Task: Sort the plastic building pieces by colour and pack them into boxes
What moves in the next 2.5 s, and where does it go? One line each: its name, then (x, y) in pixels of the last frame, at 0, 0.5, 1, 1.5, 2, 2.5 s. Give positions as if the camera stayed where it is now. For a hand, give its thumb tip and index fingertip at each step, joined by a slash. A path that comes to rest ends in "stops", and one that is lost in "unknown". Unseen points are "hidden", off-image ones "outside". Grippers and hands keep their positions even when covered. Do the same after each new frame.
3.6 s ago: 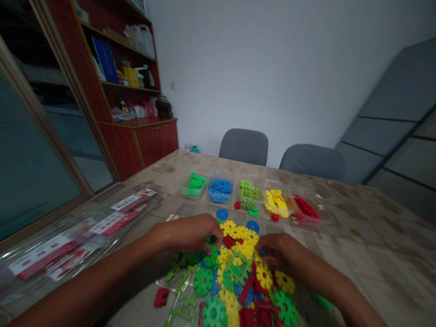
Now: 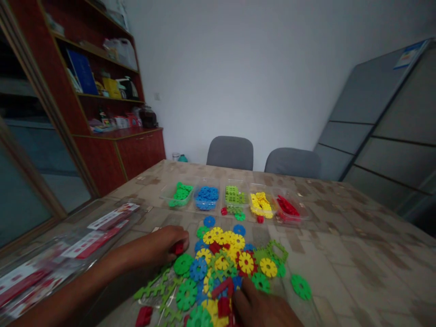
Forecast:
red connector piece: (179, 248) (181, 241) (230, 237) hidden hidden hidden
red toothed square frame: (246, 315) (245, 307) (276, 240) (291, 205) hidden hidden
left hand: (171, 257)/(178, 255) (178, 252)/(183, 250) (228, 248)/(233, 237) (284, 193)/(281, 189) (224, 262)/(233, 256) unknown
right hand: (243, 312)/(235, 304) (257, 323)/(246, 314) (274, 246)/(274, 249) (305, 202)/(299, 203) (268, 241)/(262, 240) (231, 308)/(224, 291)

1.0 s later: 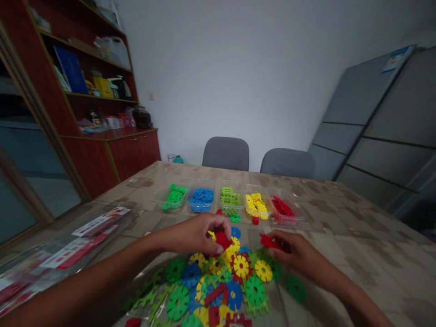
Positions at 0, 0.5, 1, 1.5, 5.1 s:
red toothed square frame: (271, 242) (286, 206) hidden hidden hidden
left hand: (221, 252)/(227, 241) (279, 193)/(276, 190) (217, 267)/(226, 261) unknown
right hand: (269, 248)/(269, 251) (299, 202)/(294, 204) (263, 243)/(257, 242) (225, 315)/(218, 297) unknown

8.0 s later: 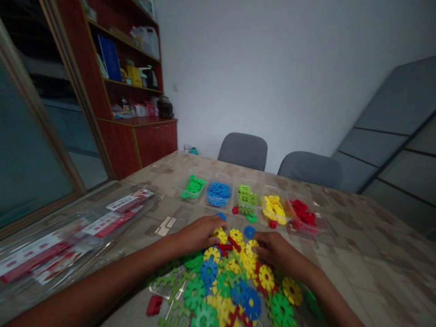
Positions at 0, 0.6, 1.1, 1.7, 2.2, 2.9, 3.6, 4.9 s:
yellow snowflake disc: (220, 236) (219, 236) (218, 237) (218, 239) (214, 251) (221, 239) (224, 243) hidden
yellow snowflake disc: (251, 249) (249, 252) (247, 262) (258, 247) (253, 266) (248, 251) (251, 248) hidden
left hand: (219, 243)/(230, 231) (214, 243)/(221, 235) (214, 244)/(222, 235) (220, 243)/(224, 241) (219, 261)/(217, 252) (222, 243)/(222, 234) (224, 248)/(225, 244) (235, 208)/(237, 209)
right hand: (256, 250)/(258, 255) (253, 258)/(251, 249) (252, 273)/(250, 260) (254, 244)/(253, 244) (253, 265)/(245, 258) (245, 250)/(246, 244) (249, 245)/(248, 242) (277, 234)/(270, 227)

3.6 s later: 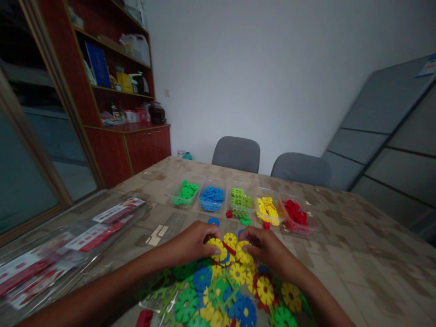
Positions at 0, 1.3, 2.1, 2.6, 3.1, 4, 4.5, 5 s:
green snowflake disc: hidden hidden hidden hidden hidden outside (201, 315) (197, 303)
pile of mixed plastic building pieces: (222, 289) (222, 289) (225, 286) (223, 287) (226, 289) (228, 299) (224, 282) (226, 290)
left hand: (217, 254)/(218, 250) (227, 212)/(230, 213) (233, 238)/(237, 222) (192, 236)/(198, 225) (201, 247)/(204, 224) outside/(190, 310) outside (206, 258)/(217, 239)
right hand: (242, 249)/(242, 245) (270, 235)/(264, 229) (264, 238)/(255, 226) (246, 240)/(240, 237) (286, 260)/(282, 247) unknown

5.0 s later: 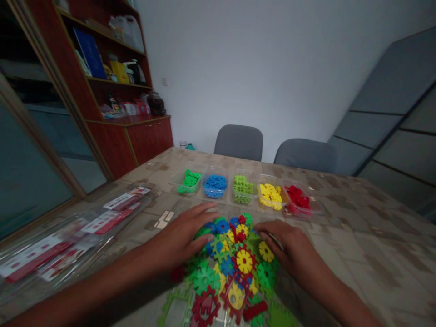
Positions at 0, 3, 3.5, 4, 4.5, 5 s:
green snowflake disc: (203, 276) (213, 278) (218, 260) (201, 185) (187, 176) hidden
green snowflake disc: hidden hidden (287, 312) (259, 229) (207, 173) hidden
left hand: (210, 239)/(220, 222) (206, 289)/(218, 274) (215, 264)/(223, 257) (204, 187)/(203, 185) (182, 175)/(184, 173) (194, 183)/(196, 186)
right hand: (261, 236)/(252, 239) outside (293, 318)/(271, 313) (254, 226)/(253, 222) (202, 166)/(204, 166) (223, 203)/(220, 205)

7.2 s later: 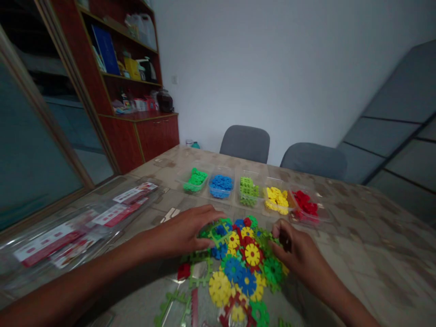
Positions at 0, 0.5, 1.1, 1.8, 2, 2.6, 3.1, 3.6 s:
lime green toothed square plate: hidden hidden (272, 262) (269, 262) (266, 267) (271, 257) (270, 236) (254, 185)
lime green toothed square frame: (217, 233) (204, 235) (201, 241) (204, 246) (205, 248) (209, 253) (213, 246) (212, 241)
left hand: (212, 244)/(229, 220) (193, 240)/(215, 218) (192, 256)/(213, 227) (191, 296)/(223, 257) (189, 296)/(223, 257) (198, 268)/(232, 236) (207, 259)/(233, 230) (204, 256)/(232, 229)
right hand: (272, 245)/(276, 244) (280, 262)/(278, 258) (283, 290)/(266, 248) (276, 283)/(261, 248) (271, 293)/(257, 248) (274, 275)/(252, 240) (271, 246)/(266, 228) (252, 190)/(251, 180)

